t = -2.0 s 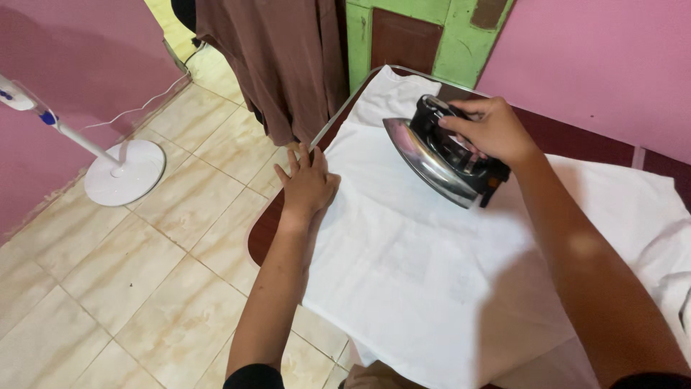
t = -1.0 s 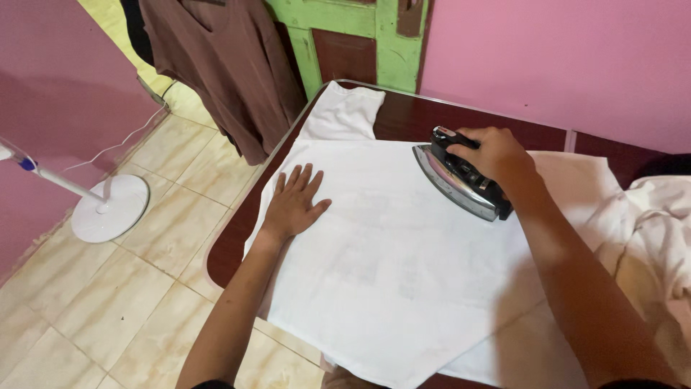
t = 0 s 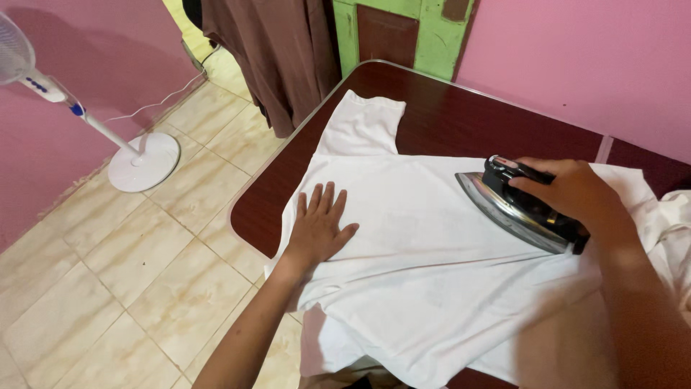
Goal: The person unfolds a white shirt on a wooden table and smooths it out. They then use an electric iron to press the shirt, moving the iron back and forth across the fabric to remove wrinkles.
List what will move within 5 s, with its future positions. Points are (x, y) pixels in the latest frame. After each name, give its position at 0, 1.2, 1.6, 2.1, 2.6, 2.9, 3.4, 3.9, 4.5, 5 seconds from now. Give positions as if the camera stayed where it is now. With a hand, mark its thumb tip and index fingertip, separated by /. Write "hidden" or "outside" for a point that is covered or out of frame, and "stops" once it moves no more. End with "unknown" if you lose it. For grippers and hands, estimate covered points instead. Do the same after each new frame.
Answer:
black and chrome electric iron: (520, 209) (513, 214) (513, 210) (462, 168) (352, 151) (350, 162) (358, 141) (368, 141) (384, 148) (395, 131)
white T-shirt: (437, 265) (439, 266) (440, 265) (439, 258) (419, 247) stops
left hand: (355, 226)/(340, 191) (373, 136)/(360, 116) (358, 160)/(353, 142) (308, 149)/(298, 132) (304, 168)/(291, 148) (298, 164)/(288, 147) (297, 160)/(303, 152) (342, 163)/(294, 142) (347, 167)/(297, 142) (347, 169)/(298, 143)
right hand: (514, 185)/(516, 162) (504, 195)/(509, 167) (506, 189)/(511, 164) (458, 150)/(461, 122) (336, 140)/(330, 119) (338, 151)/(330, 131) (344, 122)/(347, 101) (351, 118)/(351, 101) (368, 125)/(368, 112) (384, 103)/(392, 90)

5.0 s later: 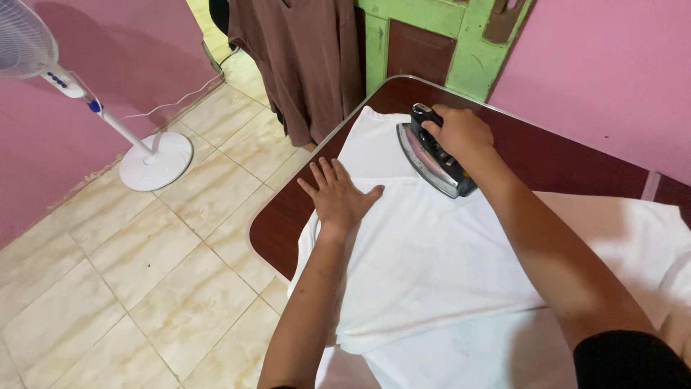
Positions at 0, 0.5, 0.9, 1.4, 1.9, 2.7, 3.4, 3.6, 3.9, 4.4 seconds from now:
black and chrome electric iron: (433, 155) (433, 166) (447, 190) (451, 197) (465, 179) (421, 169) (426, 174) (422, 168) (429, 175) (428, 168)
white T-shirt: (453, 277) (453, 277) (458, 293) stops
left hand: (381, 190)/(331, 160) (381, 190)/(332, 162) (386, 213)/(336, 179) (416, 197)/(394, 162) (429, 212)/(396, 164) (395, 194)/(379, 159) (417, 216)/(381, 164) unknown
right hand: (424, 126)/(432, 113) (425, 137)/(431, 123) (437, 160)/(445, 144) (444, 167)/(453, 150) (458, 144)/(463, 130) (411, 139)/(421, 128) (416, 144)/(426, 132) (413, 135)/(423, 125) (420, 146)/(429, 133) (420, 136)/(431, 124)

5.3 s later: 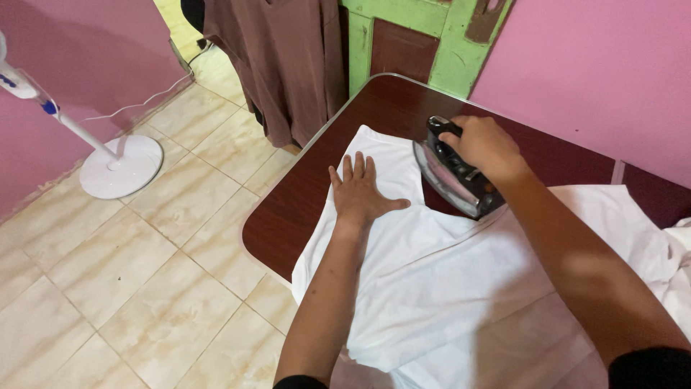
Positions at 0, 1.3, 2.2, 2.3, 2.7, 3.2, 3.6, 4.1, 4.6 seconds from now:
black and chrome electric iron: (455, 173) (380, 161) (377, 159) (378, 156) (380, 150) (381, 154) (384, 140) (385, 177) (376, 187)
left hand: (407, 212)/(366, 159) (345, 175)/(341, 161) (359, 182)/(336, 158) (359, 182)/(336, 158) (361, 183)/(338, 160) (361, 184)/(337, 161) (351, 183)/(336, 161) (302, 166)/(305, 149) (331, 199)/(300, 170)
right hand: (442, 137)/(449, 124) (368, 131)/(371, 110) (365, 133)/(369, 118) (365, 130)/(371, 115) (369, 122)/(376, 109) (370, 125)/(376, 115) (372, 108)/(379, 103) (373, 155)/(367, 134) (362, 168)/(357, 152)

